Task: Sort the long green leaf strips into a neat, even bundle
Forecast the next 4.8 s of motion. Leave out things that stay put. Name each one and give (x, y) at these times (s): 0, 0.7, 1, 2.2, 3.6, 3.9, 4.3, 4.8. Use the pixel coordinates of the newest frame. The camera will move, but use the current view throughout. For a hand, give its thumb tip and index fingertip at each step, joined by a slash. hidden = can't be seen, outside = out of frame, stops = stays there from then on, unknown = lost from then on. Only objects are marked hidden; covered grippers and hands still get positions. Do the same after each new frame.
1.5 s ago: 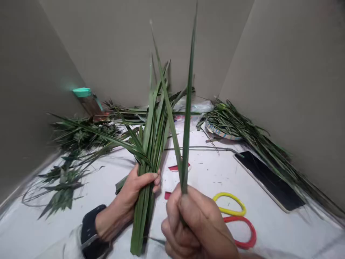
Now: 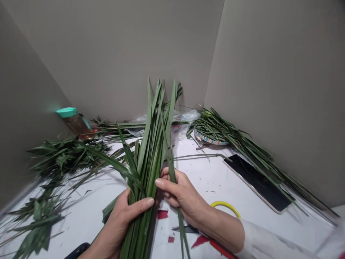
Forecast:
small bunch of green leaf strips: (171, 165) (173, 166) (174, 166) hidden (179, 161) (178, 164) (174, 168) (174, 161)
left hand: (155, 194)/(153, 179) (154, 193)/(150, 179) (153, 194)/(149, 179) (155, 190)/(146, 178) (146, 188)/(138, 182) (150, 188)/(143, 177) (155, 199)/(148, 180) (144, 190)/(143, 184)

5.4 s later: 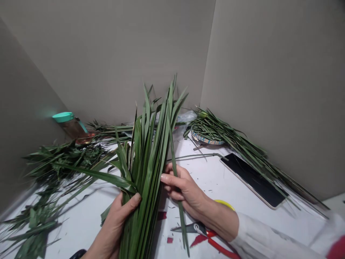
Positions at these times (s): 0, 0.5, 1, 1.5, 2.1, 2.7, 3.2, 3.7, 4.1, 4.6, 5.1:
large bundle of long green leaf strips: (146, 176) (152, 178) (146, 179) (148, 178) (148, 180) (151, 174) (151, 169) (149, 168) (145, 169) (137, 178) (137, 172)
small bunch of green leaf strips: (174, 165) (176, 166) (179, 165) (179, 165) (175, 163) (175, 157) (170, 157) (167, 159) (168, 158) hidden hidden
left hand: (145, 190)/(140, 182) (154, 203)/(148, 187) (149, 196)/(142, 184) (154, 200)/(143, 179) (156, 180)/(157, 178) (160, 175)/(160, 174) (159, 175)/(156, 179) (161, 171)/(152, 184) (160, 173)/(151, 184) (149, 164)/(143, 166) (148, 165)/(143, 167)
right hand: (160, 176)/(167, 174) (157, 176)/(155, 170) (163, 171)/(164, 169) (160, 172)/(162, 167) (159, 175)/(161, 174) (167, 162)/(164, 176) (163, 166)/(158, 183) (160, 171)/(155, 188) (160, 169)/(156, 190) unknown

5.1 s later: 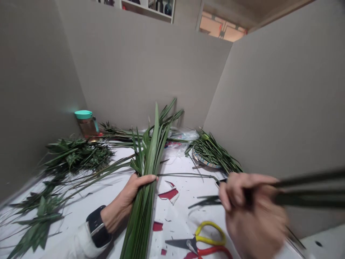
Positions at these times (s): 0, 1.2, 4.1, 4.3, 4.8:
large bundle of long green leaf strips: (146, 180) (156, 174) (147, 182) (147, 180) (152, 178)
small bunch of green leaf strips: hidden (181, 168) (292, 197) (226, 135) (201, 156)
left hand: (157, 176)/(151, 176) (160, 175)/(163, 176) (157, 177)/(153, 176) (158, 177)/(153, 177) (162, 181)/(159, 177)

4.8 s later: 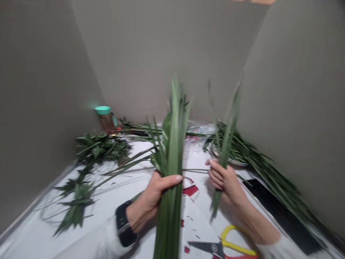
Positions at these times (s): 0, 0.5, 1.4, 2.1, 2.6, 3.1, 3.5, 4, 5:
large bundle of long green leaf strips: (170, 173) (172, 170) (176, 174) (166, 168) (163, 167) (162, 166) (168, 167) (172, 169) (171, 173)
small bunch of green leaf strips: (225, 151) (204, 164) (208, 168) (206, 155) (254, 168) outside (194, 162) (199, 165) (196, 167)
left hand: (181, 177)/(177, 172) (183, 179)/(180, 173) (186, 182)/(183, 179) (176, 169)/(171, 174) (174, 167)/(170, 171) (170, 169)/(169, 170) (178, 175)/(174, 172) (177, 176)/(171, 175) (181, 175)/(178, 177)
right hand: (207, 159)/(207, 165) (190, 165)/(188, 168) (195, 170)/(196, 174) (191, 192)/(179, 217) unknown

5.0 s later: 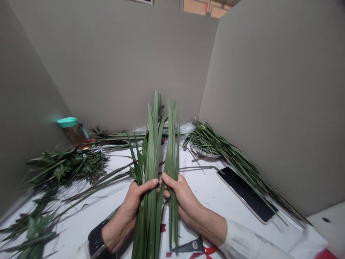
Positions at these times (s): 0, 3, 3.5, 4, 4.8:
large bundle of long green leaf strips: (149, 180) (135, 178) (137, 174) (138, 170) (141, 173)
small bunch of green leaf strips: (172, 169) hidden (327, 136) (195, 145) (175, 123)
left hand: (160, 180)/(157, 183) (144, 167)/(144, 170) (149, 171)/(148, 176) (150, 172)/(146, 174) (153, 174)/(150, 175)

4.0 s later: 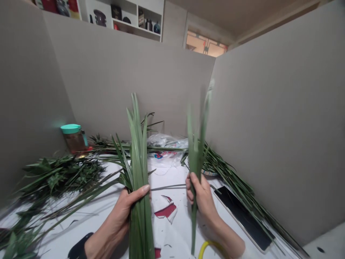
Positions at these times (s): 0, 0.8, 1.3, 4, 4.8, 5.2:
large bundle of long green leaf strips: (139, 183) (143, 187) (147, 183) (141, 189) (148, 189) (155, 192)
small bunch of green leaf strips: (196, 162) (179, 140) (188, 177) outside (187, 179) (175, 181)
left hand: (152, 187)/(146, 188) (154, 189)/(151, 190) (157, 191)/(155, 194) (153, 192)/(147, 200) (159, 198)/(151, 200) (165, 205)/(157, 195)
right hand: (191, 172)/(188, 179) (181, 182)/(176, 188) (178, 180)/(178, 190) (293, 203)/(273, 199) (178, 181)/(179, 189) (165, 194)/(168, 194)

